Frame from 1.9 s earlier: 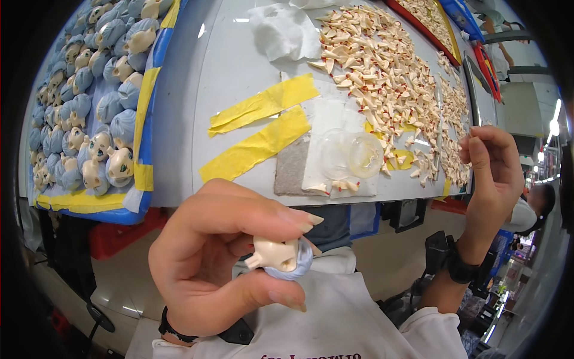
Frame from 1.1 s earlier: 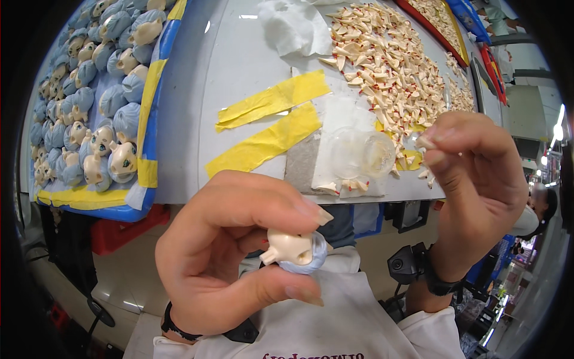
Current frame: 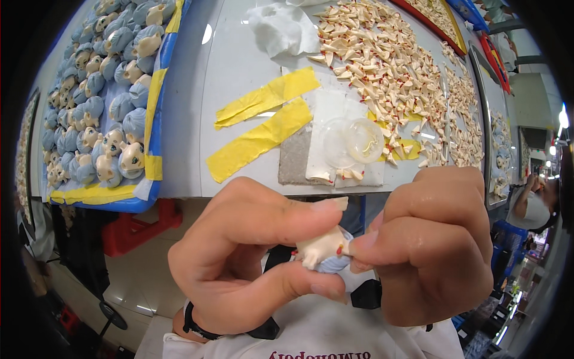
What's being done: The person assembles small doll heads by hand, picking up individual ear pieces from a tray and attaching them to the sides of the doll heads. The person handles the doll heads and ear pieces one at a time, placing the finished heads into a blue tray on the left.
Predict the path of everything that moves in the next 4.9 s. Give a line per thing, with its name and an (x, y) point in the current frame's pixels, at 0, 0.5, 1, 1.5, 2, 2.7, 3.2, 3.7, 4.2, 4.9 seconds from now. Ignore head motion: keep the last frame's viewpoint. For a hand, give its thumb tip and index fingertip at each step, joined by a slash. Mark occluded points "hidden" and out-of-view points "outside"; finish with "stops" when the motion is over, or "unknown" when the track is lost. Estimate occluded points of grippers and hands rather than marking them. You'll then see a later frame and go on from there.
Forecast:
blue-haired doll head: (325, 250) (372, 225) (501, 172) hidden hidden hidden hidden hidden hidden hidden
blue-haired doll head: hidden hidden hidden hidden (75, 130) (96, 212) (210, 230) (270, 253) (313, 256) (215, 205)
pointed doll ear with red earring: hidden hidden hidden hidden hidden hidden (436, 138) (364, 146) (372, 287) (298, 232)
left hand: (338, 302)/(310, 216) (369, 279)/(361, 227) (72, 149)/(65, 129) (80, 131)/(73, 113) (81, 137)/(70, 123) (98, 258)/(82, 175) (207, 279)/(196, 163) (304, 283)/(271, 245) (329, 298)/(311, 222) (285, 272)/(192, 155)
right hand: (361, 241)/(372, 244) (357, 282)/(373, 204) (501, 174)/(504, 162) (473, 135)/(475, 128) (482, 135)/(486, 133) (490, 143)/(494, 134) (445, 137)/(455, 120) (377, 139)/(383, 120) (353, 309)/(407, 264) (458, 143)/(473, 131)

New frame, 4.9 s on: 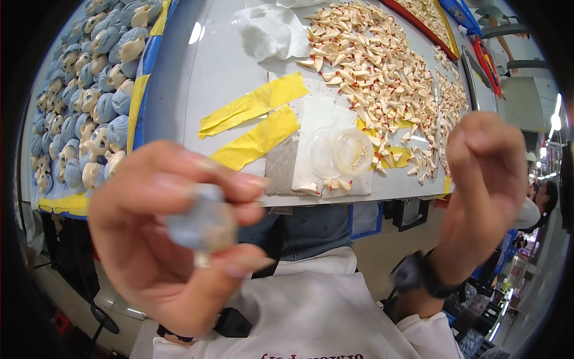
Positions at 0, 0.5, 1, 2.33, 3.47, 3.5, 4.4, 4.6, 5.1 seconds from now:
blue-haired doll head: (203, 223) (247, 210) (285, 246) (310, 249) hidden hidden hidden hidden hidden
pointed doll ear with red earring: (286, 249) (220, 194) hidden (286, 255) hidden hidden hidden hidden hidden
pointed doll ear with red earring: hidden hidden (389, 152) (333, 248) hidden hidden hidden hidden hidden
left hand: (273, 287)/(179, 171) (285, 271)/(233, 158) (298, 307)/(264, 237) (327, 294)/(299, 215) (67, 156)/(68, 123) (68, 152)/(69, 120) (68, 189)/(65, 158) (60, 188)/(62, 161) unknown
right hand: (449, 154)/(466, 143) (445, 146)/(447, 133) (399, 155)/(414, 142) (337, 264)/(362, 236) (469, 154)/(471, 139) (465, 154)/(466, 139) (459, 139)/(460, 132) (460, 137)/(461, 133) (490, 146)/(488, 137)

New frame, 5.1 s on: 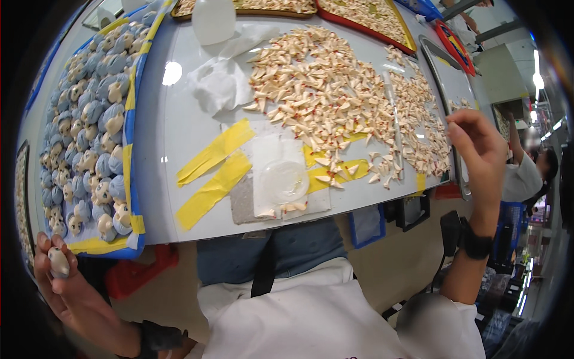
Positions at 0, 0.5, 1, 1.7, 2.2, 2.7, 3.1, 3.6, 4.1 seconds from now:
blue-haired doll head: (59, 262) (187, 278) (219, 257) (235, 267) (248, 267) (261, 282) (238, 256) (250, 266) (264, 268)
pointed doll ear with red earring: hidden (390, 164) (356, 151) (299, 178) (291, 268) (266, 290) (255, 263) (252, 279) hidden
left hand: (52, 281)/(43, 248) (218, 330)/(176, 252) (248, 300)/(214, 249) (257, 314)/(226, 250) (274, 317)/(235, 248) (280, 298)/(243, 259) (267, 285)/(222, 236) (273, 283)/(240, 248) (282, 294)/(269, 282)
right hand: (456, 129)/(453, 121) (398, 161)/(409, 142) (372, 150)/(373, 134) (325, 160)/(313, 150) (307, 243)/(306, 247) (281, 258)/(275, 276) (300, 234)/(305, 231) (374, 179)/(377, 166) (386, 166)/(387, 157)

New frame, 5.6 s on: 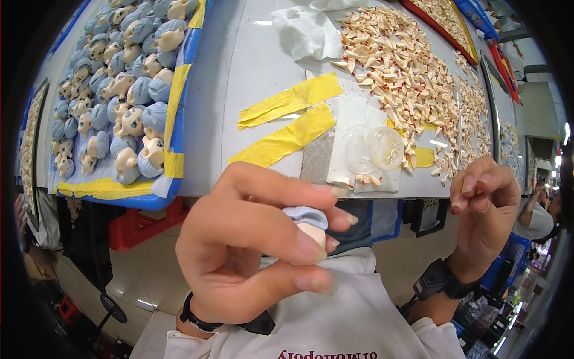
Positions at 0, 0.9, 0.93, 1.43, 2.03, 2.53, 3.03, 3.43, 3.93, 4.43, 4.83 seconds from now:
blue-haired doll head: (306, 228) (313, 235) (317, 234) (344, 242) (336, 244) (529, 170) (514, 170) hidden hidden hidden hidden
pointed doll ear with red earring: hidden (282, 230) (285, 229) (313, 245) (309, 251) hidden hidden hidden hidden hidden hidden
pointed doll ear with red earring: hidden (395, 155) (397, 154) (412, 219) (359, 244) hidden hidden hidden hidden hidden hidden
blue-haired doll head: hidden hidden hidden hidden hidden hidden hidden hidden hidden (89, 130) (78, 142)
left hand: (335, 304)/(286, 245) (337, 299)/(309, 207) (341, 298)/(311, 204) (367, 304)/(327, 201) (352, 297)/(316, 214) (119, 181)/(86, 134) (111, 156)/(107, 107) (105, 165)/(103, 130) (98, 117)/(93, 96) (99, 132)/(88, 120) (72, 149)/(66, 135)
right hand: (479, 204)/(480, 181) (417, 157)/(424, 149) (419, 157)/(424, 149) (421, 225)/(435, 213) (357, 266)/(385, 232) (523, 174)/(525, 160) (514, 178)/(516, 165) (485, 155)/(488, 147) (493, 145)/(495, 141) (500, 151)/(498, 151) (498, 159)/(498, 145)

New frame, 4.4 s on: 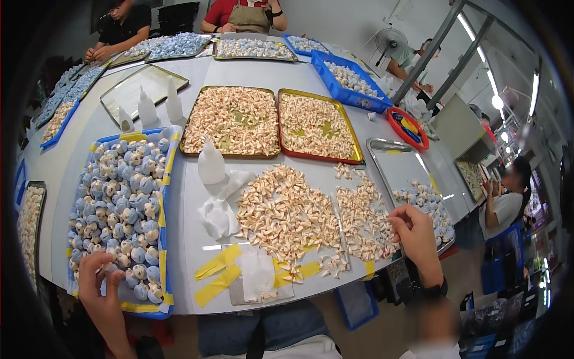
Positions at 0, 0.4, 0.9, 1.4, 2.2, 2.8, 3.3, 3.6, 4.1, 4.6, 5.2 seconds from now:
blue-haired doll head: (109, 269) (104, 275) (130, 311) (197, 333) (221, 324) (252, 331) (259, 323) (247, 325) (230, 317) (234, 321) (236, 328)
pointed doll ear with red earring: hidden (386, 226) (379, 227) (327, 251) (265, 274) (266, 337) (258, 330) (254, 326) (225, 323) (223, 324) (225, 332)
left hand: (116, 272)/(108, 263) (101, 278)/(95, 268) (123, 318)/(127, 296) (210, 349)/(185, 318) (238, 342)/(218, 317) (263, 347)/(244, 320) (277, 344)/(253, 325) (267, 346)/(237, 312) (254, 333)/(221, 304) (257, 340)/(229, 307) (264, 347)/(229, 316)
right hand: (394, 220)/(394, 220) (389, 230)/(385, 220) (385, 228)/(382, 224) (332, 252)/(330, 243) (282, 269)/(272, 265) (260, 344)/(281, 325) (275, 327)/(266, 331) (291, 299)/(296, 289) (331, 241)/(326, 236) (357, 239)/(352, 227) (359, 235)/(356, 230)

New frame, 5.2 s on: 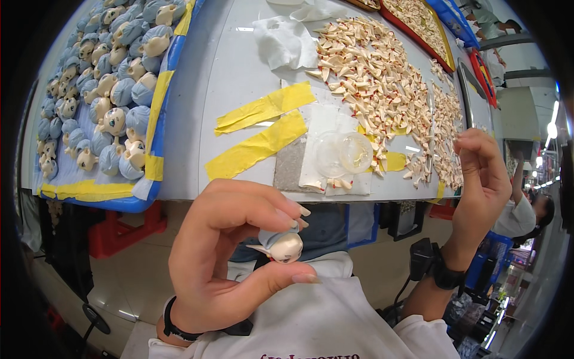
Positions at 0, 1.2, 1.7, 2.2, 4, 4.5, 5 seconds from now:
blue-haired doll head: (283, 244) (306, 251) (309, 237) (304, 249) hidden hidden hidden
pointed doll ear with red earring: (258, 249) (283, 263) (280, 245) (276, 249) hidden hidden hidden
pointed doll ear with red earring: hidden (367, 158) (375, 232) (336, 250) hidden hidden hidden
blue-haired doll head: hidden hidden hidden hidden hidden (71, 125) (108, 182)
left hand: (323, 283)/(276, 217) (321, 302)/(301, 226) (345, 283)/(295, 184) (341, 295)/(275, 194) (92, 139)/(90, 103) (74, 127)/(73, 114) (146, 208)/(102, 173)
right hand: (466, 148)/(465, 140) (390, 154)/(392, 150) (378, 256)/(396, 233) (331, 259)/(356, 247) (459, 148)/(461, 139) (453, 143)/(457, 142) (456, 147)/(460, 145)

